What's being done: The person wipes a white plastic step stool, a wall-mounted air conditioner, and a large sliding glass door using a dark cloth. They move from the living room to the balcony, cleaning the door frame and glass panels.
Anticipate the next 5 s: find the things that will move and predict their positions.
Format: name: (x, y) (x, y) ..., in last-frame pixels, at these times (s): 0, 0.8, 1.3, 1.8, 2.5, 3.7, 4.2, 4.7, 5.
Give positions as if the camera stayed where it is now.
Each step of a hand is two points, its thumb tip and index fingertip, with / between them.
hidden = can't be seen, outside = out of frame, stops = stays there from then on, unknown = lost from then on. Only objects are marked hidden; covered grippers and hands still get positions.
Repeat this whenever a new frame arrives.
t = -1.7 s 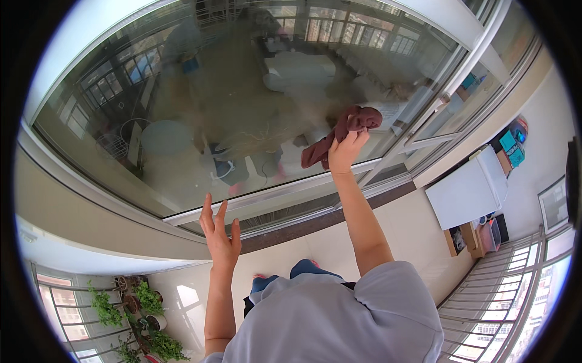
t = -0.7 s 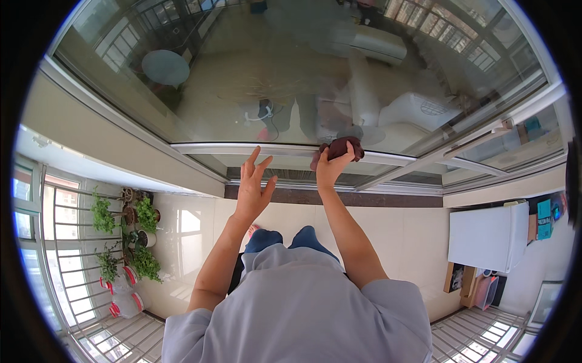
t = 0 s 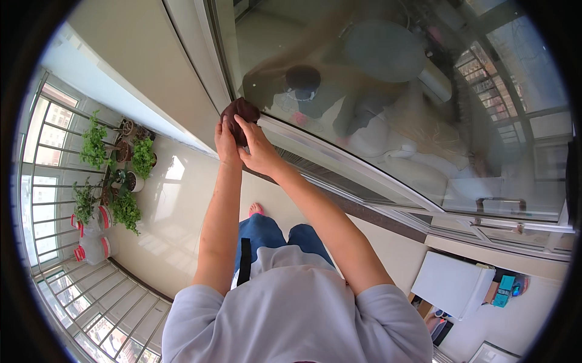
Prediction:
dark maroon cloth: (240, 118) (354, 167) (445, 202) (483, 220) (456, 224) (480, 238) (468, 232) (468, 230) (474, 239)
left hand: (224, 116)/(232, 112) (363, 169)/(351, 160) (443, 210)/(442, 203) (471, 223)/(479, 222) (457, 225)/(463, 220) (456, 232)/(463, 222) (456, 233)/(460, 222) (458, 229)/(467, 224) (456, 227)/(465, 224)
right hand: (240, 148)/(238, 117) (351, 214)/(356, 200) (398, 265)/(402, 258) (417, 257)/(418, 252) (457, 229)/(449, 220) (480, 237)/(482, 239) (467, 235)/(471, 234) (463, 233)/(471, 231) (468, 236)/(475, 238)

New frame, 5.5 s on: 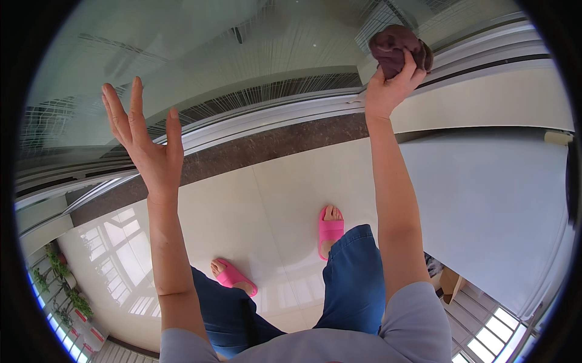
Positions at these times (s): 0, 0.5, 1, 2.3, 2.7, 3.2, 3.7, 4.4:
dark maroon cloth: (398, 49) (331, 97) (209, 106) (71, 173) (174, 140) (335, 96) (337, 101) (144, 171)
left hand: (173, 106)/(146, 75) (183, 129)/(169, 111) (131, 143)/(116, 134) (75, 202)/(71, 200) (86, 185)/(82, 183) (163, 125)/(163, 117) (213, 128)/(210, 113) (133, 173)/(132, 169)
right hand: (371, 63)/(386, 51) (314, 104)/(334, 94) (197, 113)/(219, 88) (69, 165)/(57, 177) (182, 145)/(182, 143) (343, 101)/(343, 90) (337, 101)/(345, 95) (157, 197)/(141, 180)

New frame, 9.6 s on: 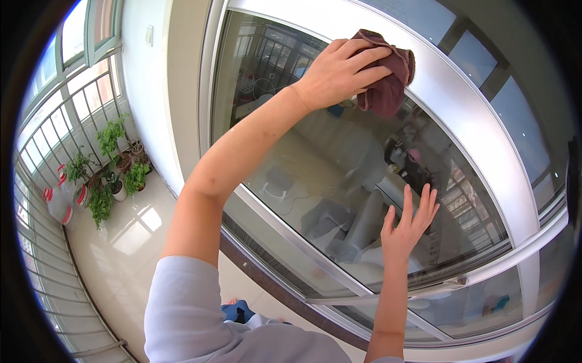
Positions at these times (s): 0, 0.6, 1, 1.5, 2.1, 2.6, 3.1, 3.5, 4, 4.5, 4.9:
dark maroon cloth: (383, 73) (370, 196) (398, 266) (333, 234) (208, 145) (277, 230) (359, 290) (379, 288) (409, 279) (411, 282) (436, 283)
left hand: (362, 81)/(385, 64) (361, 202)/(375, 197) (391, 274)/(403, 272) (326, 240)/(336, 238) (213, 144)/(205, 136) (279, 233)/(275, 221) (355, 292)/(365, 283) (376, 287)/(386, 280) (400, 284)/(417, 272) (414, 285)/(420, 272) (435, 284)/(450, 267)
right hand: (398, 207)/(409, 188) (384, 222)/(397, 205) (394, 288)/(399, 281) (368, 296)/(371, 289) (306, 259)/(313, 249) (314, 281)/(323, 272) (362, 314)/(373, 308) (377, 315)/(389, 311) (385, 314)/(397, 310) (401, 306)/(410, 300) (412, 304)/(414, 292)

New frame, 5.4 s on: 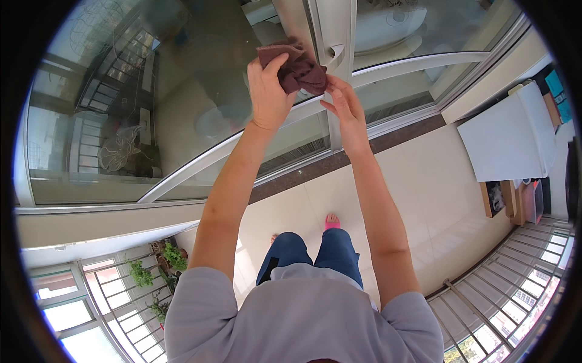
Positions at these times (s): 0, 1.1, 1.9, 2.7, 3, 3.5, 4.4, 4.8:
dark maroon cloth: (295, 69) (287, 141) (236, 166) (231, 177) (206, 196) (244, 185) (234, 190) (265, 170)
left hand: (300, 79)/(289, 52) (285, 147)/(288, 143) (244, 164)/(241, 164) (231, 183)/(230, 179) (210, 193)/(204, 197) (244, 183)/(243, 182) (234, 188)/(228, 187) (268, 173)/(270, 170)
right hand: (337, 88)/(326, 76) (301, 156)/(302, 146) (280, 164)/(275, 159) (253, 183)/(245, 180) (262, 182)/(254, 178) (283, 179)/(278, 174) (288, 181)/(285, 176) (293, 175)/(290, 171)

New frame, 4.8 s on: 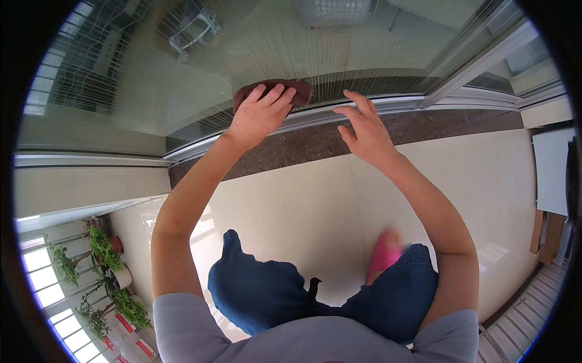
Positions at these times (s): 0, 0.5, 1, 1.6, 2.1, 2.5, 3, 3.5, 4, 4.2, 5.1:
dark maroon cloth: (274, 93) (430, 37) (429, 90) (337, 107) (124, 160) hidden hidden hidden hidden hidden hidden
left hand: (279, 104)/(287, 95) (417, 46)/(438, 40) (430, 99)/(441, 94) (338, 123)/(341, 117) (126, 173)/(111, 151) unknown
right hand: (345, 126)/(341, 111) (411, 110)/(416, 95) (455, 120)/(459, 110) (427, 119)/(426, 109) (147, 164)/(130, 155) unknown

